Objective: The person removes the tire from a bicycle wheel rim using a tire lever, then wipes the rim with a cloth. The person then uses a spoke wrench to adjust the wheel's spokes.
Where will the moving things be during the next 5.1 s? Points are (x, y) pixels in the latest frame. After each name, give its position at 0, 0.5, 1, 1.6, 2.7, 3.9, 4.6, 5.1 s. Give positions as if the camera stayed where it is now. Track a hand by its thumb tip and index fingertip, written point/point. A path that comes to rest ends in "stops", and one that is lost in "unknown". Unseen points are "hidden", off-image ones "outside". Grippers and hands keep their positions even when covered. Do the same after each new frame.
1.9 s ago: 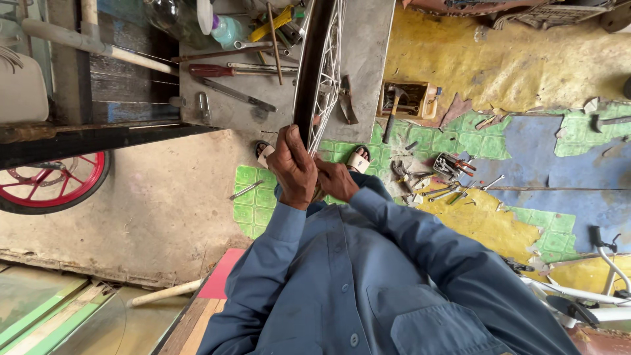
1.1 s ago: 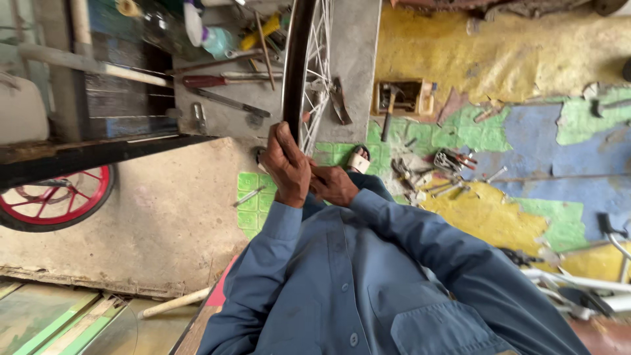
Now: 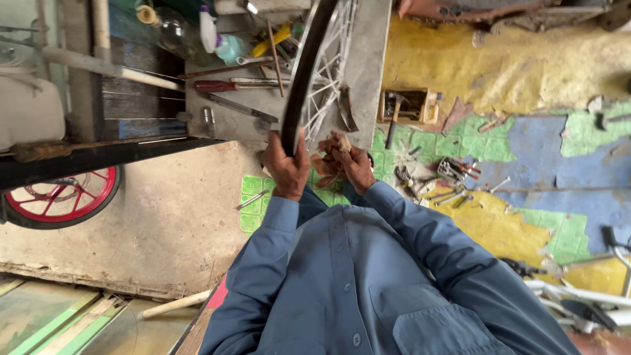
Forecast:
spoked bicycle wheel rim: (317, 71) (304, 76) (304, 78) (305, 77) (326, 67) (320, 75) (310, 72) (321, 68)
reddish-brown cloth rag: (330, 158) (305, 159) (312, 165) (313, 153) (325, 174) (332, 170) (324, 159) (329, 173)
left hand: (302, 130)/(292, 133) (287, 121)/(281, 132) (289, 125)/(283, 132) (293, 124)/(286, 138) (317, 113)/(302, 118) (308, 123)/(296, 133) (299, 117)/(289, 123) (321, 103)/(304, 113)
right hand: (331, 153)/(323, 152) (310, 165)/(304, 159) (320, 169)/(307, 155) (311, 151)/(308, 150) (316, 153)/(313, 164) (328, 162)/(321, 161) (316, 149)/(315, 150) (318, 151)/(316, 162)

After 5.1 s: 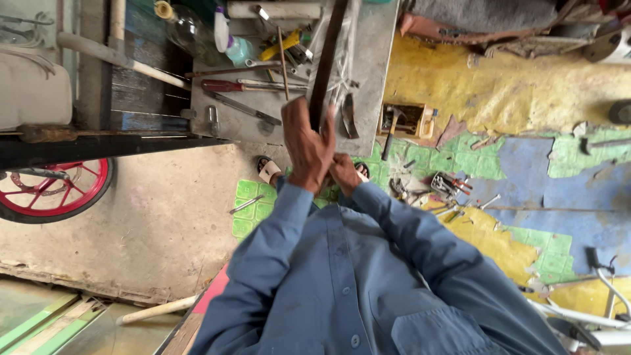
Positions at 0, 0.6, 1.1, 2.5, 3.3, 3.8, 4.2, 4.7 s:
spoked bicycle wheel rim: (332, 71) (311, 80) (316, 79) (316, 71) (325, 72) (322, 70) (321, 73) (315, 72)
reddish-brown cloth rag: (328, 177) (323, 157) (327, 157) (325, 161) (332, 162) (323, 174) (332, 172) (326, 158)
left hand: (330, 105)/(312, 113) (303, 123)/(297, 126) (310, 120)/(300, 126) (308, 115)/(296, 121) (315, 114)/(300, 120) (314, 108)/(299, 114) (314, 114)/(299, 121) (307, 108)/(293, 116)
right hand: (319, 156)/(317, 166) (328, 156)/(319, 149) (325, 168)/(317, 152) (323, 146)/(321, 146) (329, 152)/(327, 149) (315, 163)/(317, 164) (332, 165)/(327, 164) (319, 157)/(320, 154)

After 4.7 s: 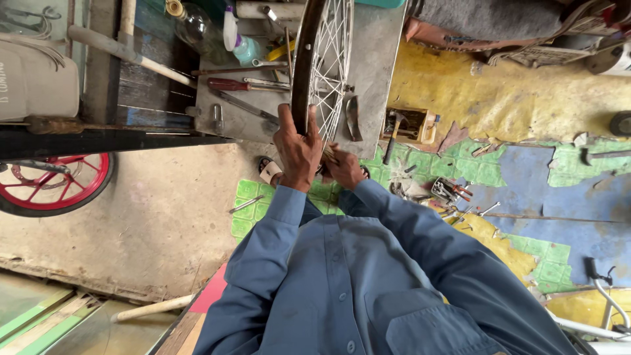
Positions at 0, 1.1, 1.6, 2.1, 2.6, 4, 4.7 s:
spoked bicycle wheel rim: (322, 73) (321, 77) (329, 70) (339, 71) (339, 73) (324, 74) (338, 73)
reddish-brown cloth rag: (329, 160) (341, 141) (337, 154) (330, 171) (333, 151) (337, 152) (326, 179)
left hand: (313, 108)/(299, 116) (313, 103)/(298, 105) (323, 94)/(306, 94) (324, 118)/(310, 120) (323, 116)/(309, 118) (312, 109)/(299, 109) (330, 109)/(314, 107)
right hand: (322, 159)/(323, 155) (329, 132)/(326, 122) (324, 137)/(331, 132) (321, 162)/(327, 164) (321, 150)/(320, 146) (326, 146)/(326, 138) (314, 172)/(316, 175)

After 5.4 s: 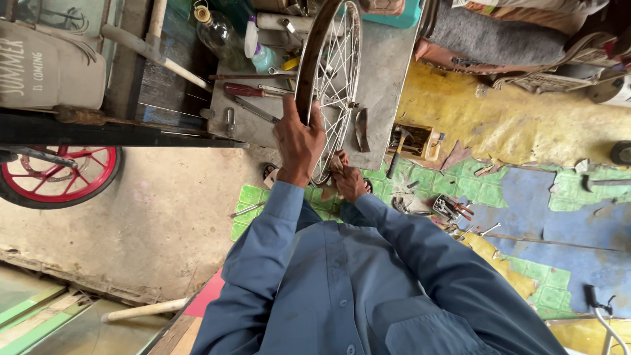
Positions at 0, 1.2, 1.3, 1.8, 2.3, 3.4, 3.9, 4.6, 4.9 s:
spoked bicycle wheel rim: (329, 89) (329, 95) (335, 93) (340, 89) (340, 89) (334, 94) (327, 98) (336, 92) (347, 91)
reddish-brown cloth rag: (338, 168) (336, 182) (334, 186) (330, 183) (339, 176) (338, 177) (347, 152) (348, 152) (351, 181)
left hand: (316, 105)/(302, 108) (320, 114)/(307, 117) (325, 116)/(313, 117) (333, 116)/(315, 106) (331, 119)/(317, 113) (324, 117)/(309, 114) (315, 119)/(303, 118) (329, 126)/(314, 119) (339, 131)/(327, 123)
right hand: (328, 165)/(326, 165) (331, 174)/(327, 173) (330, 171)/(328, 173) (323, 181)/(322, 180) (329, 168)/(331, 166) (334, 173)/(330, 171) (337, 158)/(336, 151) (340, 146)/(341, 140) (342, 169)/(347, 170)

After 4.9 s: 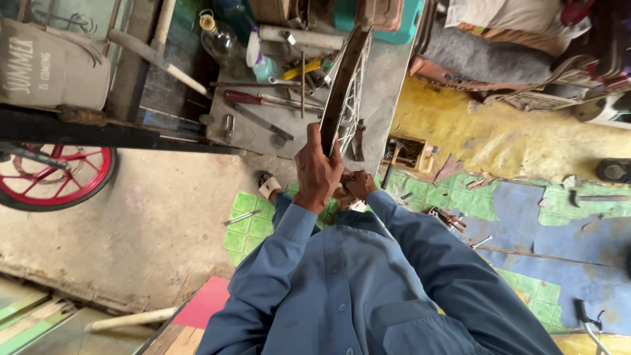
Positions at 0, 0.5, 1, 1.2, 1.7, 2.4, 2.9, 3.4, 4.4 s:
spoked bicycle wheel rim: (345, 101) (332, 114) (329, 113) (334, 104) (326, 107) (339, 110) (324, 112) (324, 116) (360, 123)
reddish-brown cloth rag: (346, 189) (352, 155) (347, 129) (357, 113) (351, 87) (366, 105) (387, 158) (400, 121) hidden
left hand: (337, 139)/(325, 130) (324, 145)/(314, 143) (326, 132)/(310, 136) (334, 129)/(322, 128) (333, 120)/(320, 113) (340, 134)/(330, 129) (320, 135)/(307, 138) (320, 148)/(312, 141) outside
right hand: (338, 177)/(343, 178) (347, 151)/(348, 139) (358, 114)/(348, 105) (364, 108)/(369, 95) (338, 98)/(339, 82) (361, 96)/(363, 98) (405, 152)/(407, 147) (396, 102)/(406, 117) (370, 90)/(382, 88)

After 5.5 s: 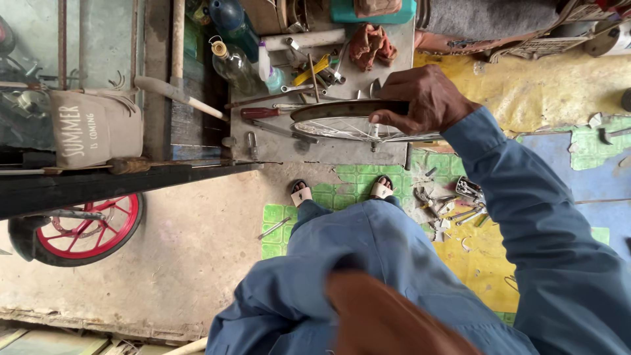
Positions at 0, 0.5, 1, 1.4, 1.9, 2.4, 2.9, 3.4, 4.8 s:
spoked bicycle wheel rim: (367, 122) (372, 147) (347, 170) (340, 181) (347, 173) (342, 160) (333, 117) (339, 104) (385, 130)
yellow utility knife: (311, 71) (311, 71) (311, 71) (311, 71) (328, 64) (411, 124) (375, 84) (373, 89) (413, 88)
dark curved rubber strip: (376, 90) (376, 90) (376, 90) (376, 90) (376, 90) (376, 90) (376, 90) (376, 90) (413, 148)
left hand: outside (376, 173)/(366, 153) (320, 213)/(313, 212) (306, 218)/(297, 231) (316, 213)/(309, 230) (314, 199)/(306, 211) (312, 178)/(302, 177) (317, 161)/(307, 155) (395, 156)/(382, 169)
right hand: (373, 123)/(380, 102) (358, 173)/(364, 165) (404, 65)/(404, 67) (332, 71)/(318, 51) (346, 70)/(344, 59) (410, 120)/(407, 121) (376, 95)/(384, 83) (374, 114)/(365, 92) (403, 149)/(406, 147)

